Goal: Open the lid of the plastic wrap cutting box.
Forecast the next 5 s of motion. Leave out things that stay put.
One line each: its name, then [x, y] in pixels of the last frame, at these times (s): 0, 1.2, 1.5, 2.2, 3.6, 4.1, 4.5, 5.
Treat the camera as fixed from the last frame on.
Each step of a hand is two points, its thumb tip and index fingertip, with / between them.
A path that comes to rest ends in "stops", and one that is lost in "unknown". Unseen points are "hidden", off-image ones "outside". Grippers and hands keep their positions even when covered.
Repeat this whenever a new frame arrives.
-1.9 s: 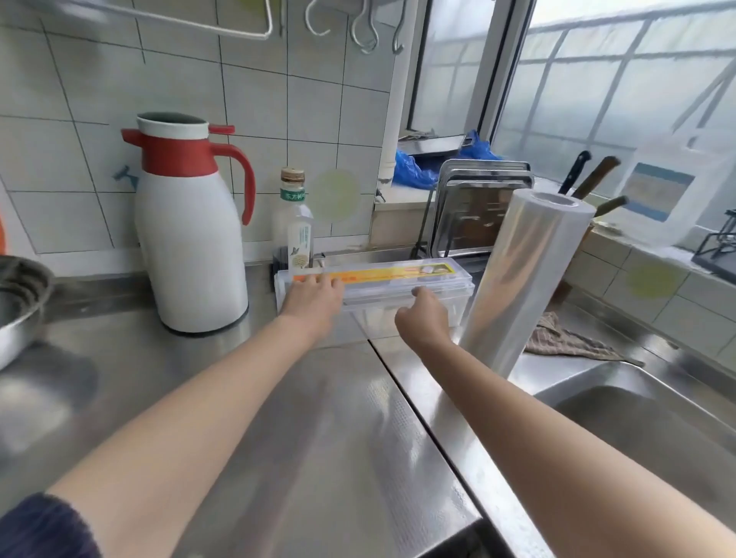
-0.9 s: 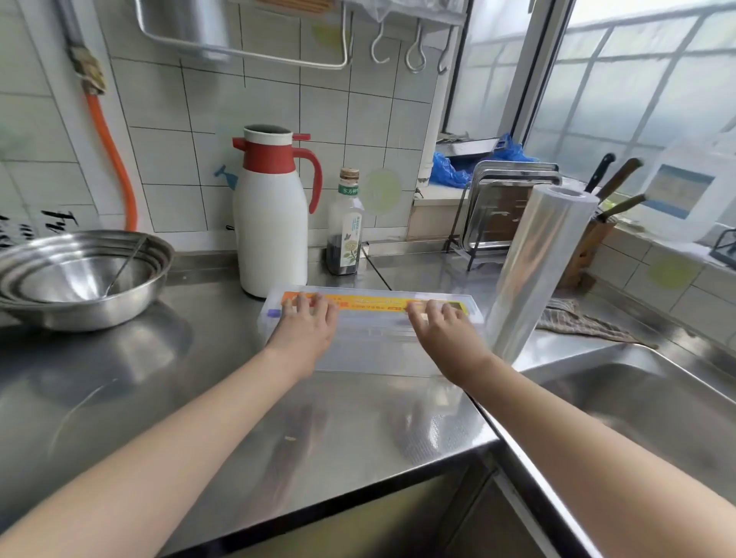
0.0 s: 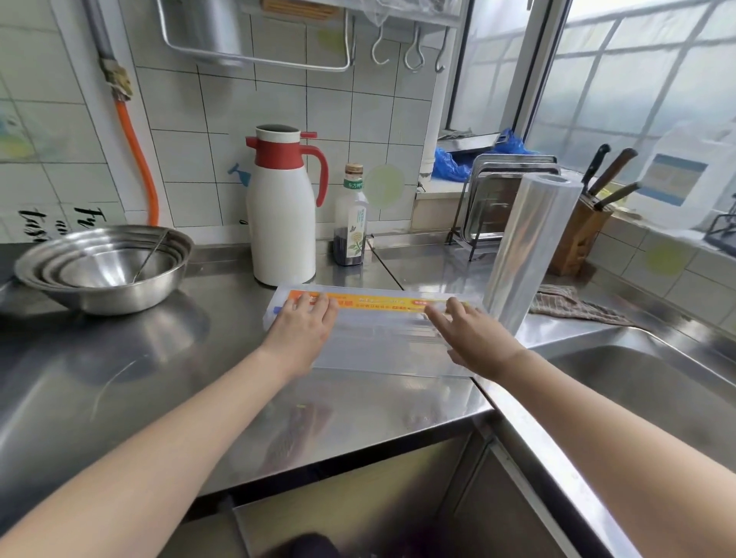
clear plastic wrap cutting box: [377, 330] [372, 338] [372, 352] [376, 346] [382, 351] stops
white plastic roll end holder: hidden [277, 334] [277, 334] [277, 334] [302, 325] [303, 325] [303, 326] [305, 315]
white plastic roll end holder: hidden [469, 337] [469, 337] [469, 337] [473, 340] [470, 342] [469, 341] [468, 315]
left hand: [307, 336]/[329, 292] [300, 245]/[307, 237] [303, 254]/[311, 251] [296, 290]/[288, 278] [289, 300]/[291, 288] [281, 309]/[284, 290] [282, 310]/[287, 294] [288, 305]/[291, 291]
right hand: [455, 338]/[429, 300] [457, 252]/[441, 246] [445, 262]/[425, 251] [435, 281]/[422, 273] [487, 330]/[488, 323] [480, 324]/[479, 319] [482, 327]/[480, 323] [485, 309]/[487, 314]

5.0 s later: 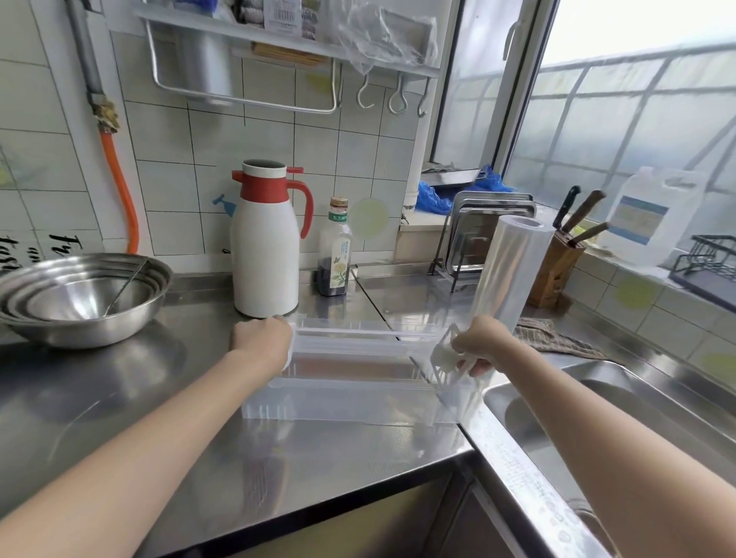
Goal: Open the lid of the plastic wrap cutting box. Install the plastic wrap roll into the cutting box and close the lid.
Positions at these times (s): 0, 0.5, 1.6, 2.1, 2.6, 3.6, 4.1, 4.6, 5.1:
plastic wrap roll: [507, 282] [507, 282] [507, 282] [507, 282] [508, 302] [549, 232] [480, 237] [415, 258] [373, 307]
white plastic roll end holder: [285, 351] [391, 285] [542, 215] [544, 223] [540, 223] [515, 143] [423, 123] [316, 180] [266, 268]
white plastic roll end holder: [449, 352] [498, 334] [539, 341] [535, 345] [529, 349] [575, 349] [526, 335] [505, 313] [478, 335]
left hand: [267, 341]/[271, 327] [379, 276]/[377, 276] [537, 211]/[546, 214] [556, 251]/[542, 213] [550, 261]/[535, 218] [548, 167]/[528, 124] [466, 143]/[437, 102] [353, 176]/[324, 160] [290, 244]/[274, 244]
right hand: [465, 347]/[467, 351] [501, 320]/[508, 328] [545, 322]/[550, 330] [540, 326]/[546, 335] [534, 330]/[541, 339] [575, 330]/[577, 339] [539, 316]/[520, 310] [512, 280]/[492, 284] [464, 310]/[462, 315]

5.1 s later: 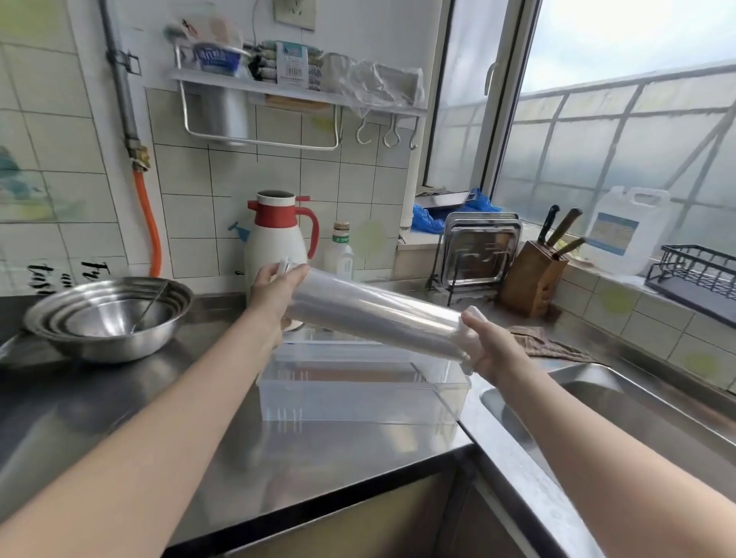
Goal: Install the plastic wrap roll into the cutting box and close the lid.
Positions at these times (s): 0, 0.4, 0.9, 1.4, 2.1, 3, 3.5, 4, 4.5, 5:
plastic wrap roll: [377, 315] [370, 338] [364, 356] [365, 363] [364, 370] [367, 374] [365, 381] stops
white plastic roll end holder: [284, 283] [274, 334] [271, 354] [274, 360] [275, 365] [277, 367] [270, 376] stops
white plastic roll end holder: [470, 338] [467, 335] [458, 347] [457, 352] [451, 364] [459, 375] stops
left hand: [305, 262]/[291, 263] [279, 308]/[289, 313] [266, 343]/[274, 342] [272, 342]/[275, 344] [264, 359]/[273, 358] [273, 352]/[277, 363] [286, 357]/[289, 357] [286, 360]/[286, 363] [291, 337]/[281, 350] [261, 311]/[284, 326]
right hand: [457, 316]/[455, 321] [452, 318]/[453, 316] [452, 320]/[449, 319] [453, 329]/[446, 329] [452, 347]/[441, 357] [455, 352]/[447, 358] [448, 351]/[450, 367] [449, 351]/[449, 362] [449, 339]/[450, 350] [470, 311]/[449, 330]

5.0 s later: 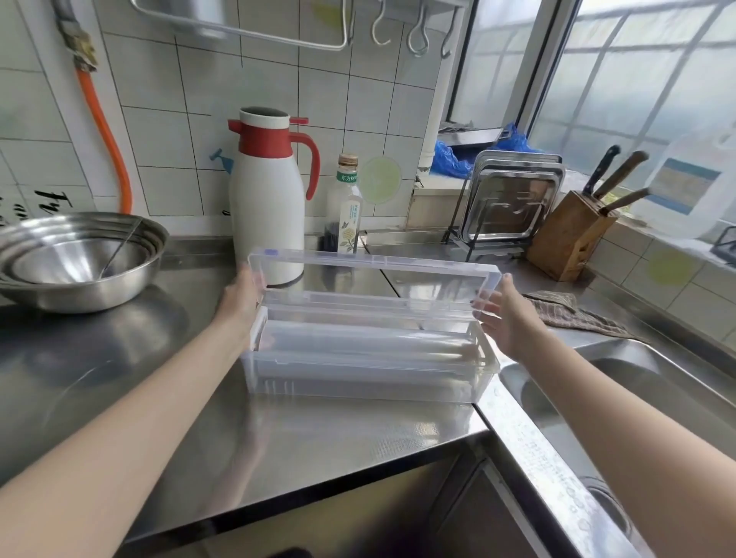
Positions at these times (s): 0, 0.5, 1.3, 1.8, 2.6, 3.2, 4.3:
left hand: [243, 263]/[271, 282] [272, 310]/[278, 323] [281, 374]/[281, 358] [287, 367]/[293, 354] [292, 357]/[296, 347] [295, 371]/[304, 335] [337, 382]/[332, 322]
right hand: [500, 276]/[471, 295] [476, 324]/[470, 319] [449, 386]/[453, 367] [447, 377]/[446, 359] [452, 380]/[446, 357] [441, 379]/[442, 345] [404, 379]/[419, 331]

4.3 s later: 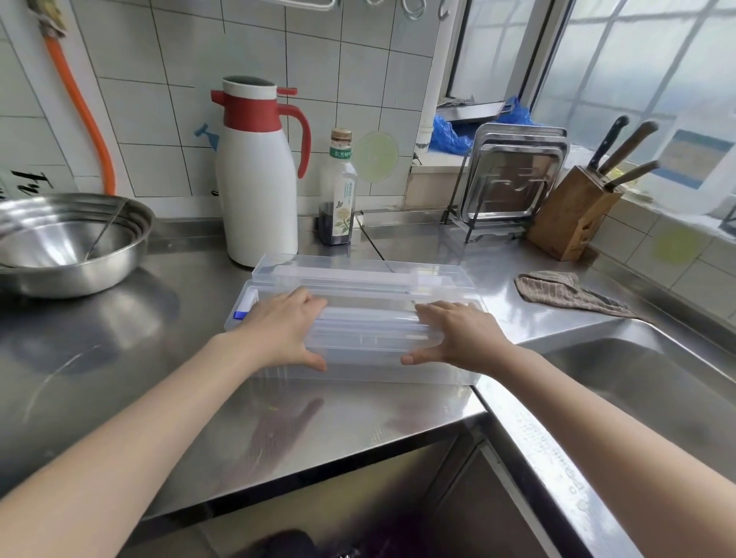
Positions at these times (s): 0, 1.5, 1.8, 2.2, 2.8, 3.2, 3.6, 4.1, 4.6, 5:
left hand: [331, 365]/[325, 304] [332, 312]/[272, 328] [315, 300]/[282, 303] [308, 291]/[284, 297] [298, 290]/[281, 303] [294, 291]/[282, 306] [299, 288]/[285, 305] [299, 290]/[280, 314] [344, 292]/[348, 292] [426, 310]/[438, 307]
right hand: [399, 361]/[416, 312] [440, 304]/[456, 327] [449, 299]/[461, 324] [443, 299]/[455, 322] [440, 306]/[454, 325] [441, 303]/[445, 319] [454, 306]/[440, 314] [457, 311]/[450, 315] [460, 301]/[456, 306] [470, 296]/[465, 302]

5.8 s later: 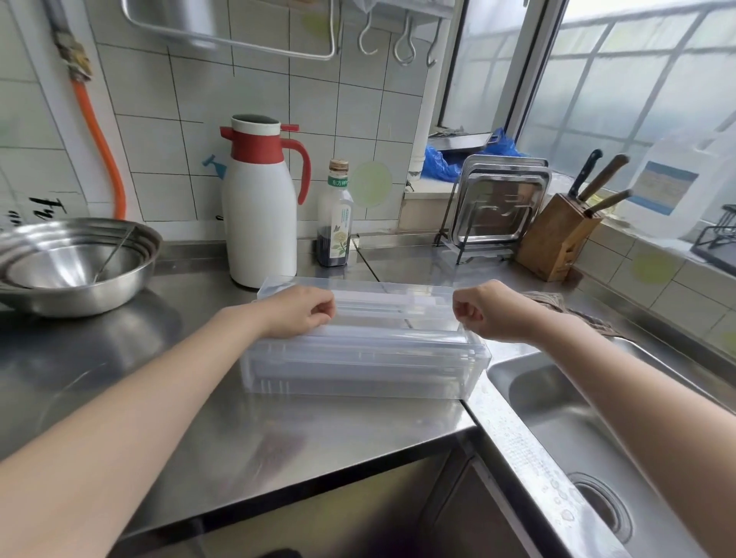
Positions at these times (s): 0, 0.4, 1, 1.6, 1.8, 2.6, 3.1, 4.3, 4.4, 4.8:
left hand: [326, 318]/[327, 322] [292, 325]/[299, 328] [280, 305]/[285, 310] [273, 280]/[281, 286] [272, 276]/[280, 282] [260, 354]/[268, 356] [219, 389]/[244, 389] [265, 252]/[271, 277] [256, 242]/[274, 266] [223, 271]/[269, 283]
right hand: [464, 314]/[464, 320] [463, 314]/[463, 320] [467, 309]/[466, 313] [478, 295]/[473, 301] [480, 293]/[474, 299] [475, 366]/[475, 373] [478, 370]/[467, 375] [468, 274]/[459, 290] [480, 260]/[462, 285] [499, 287]/[465, 304]

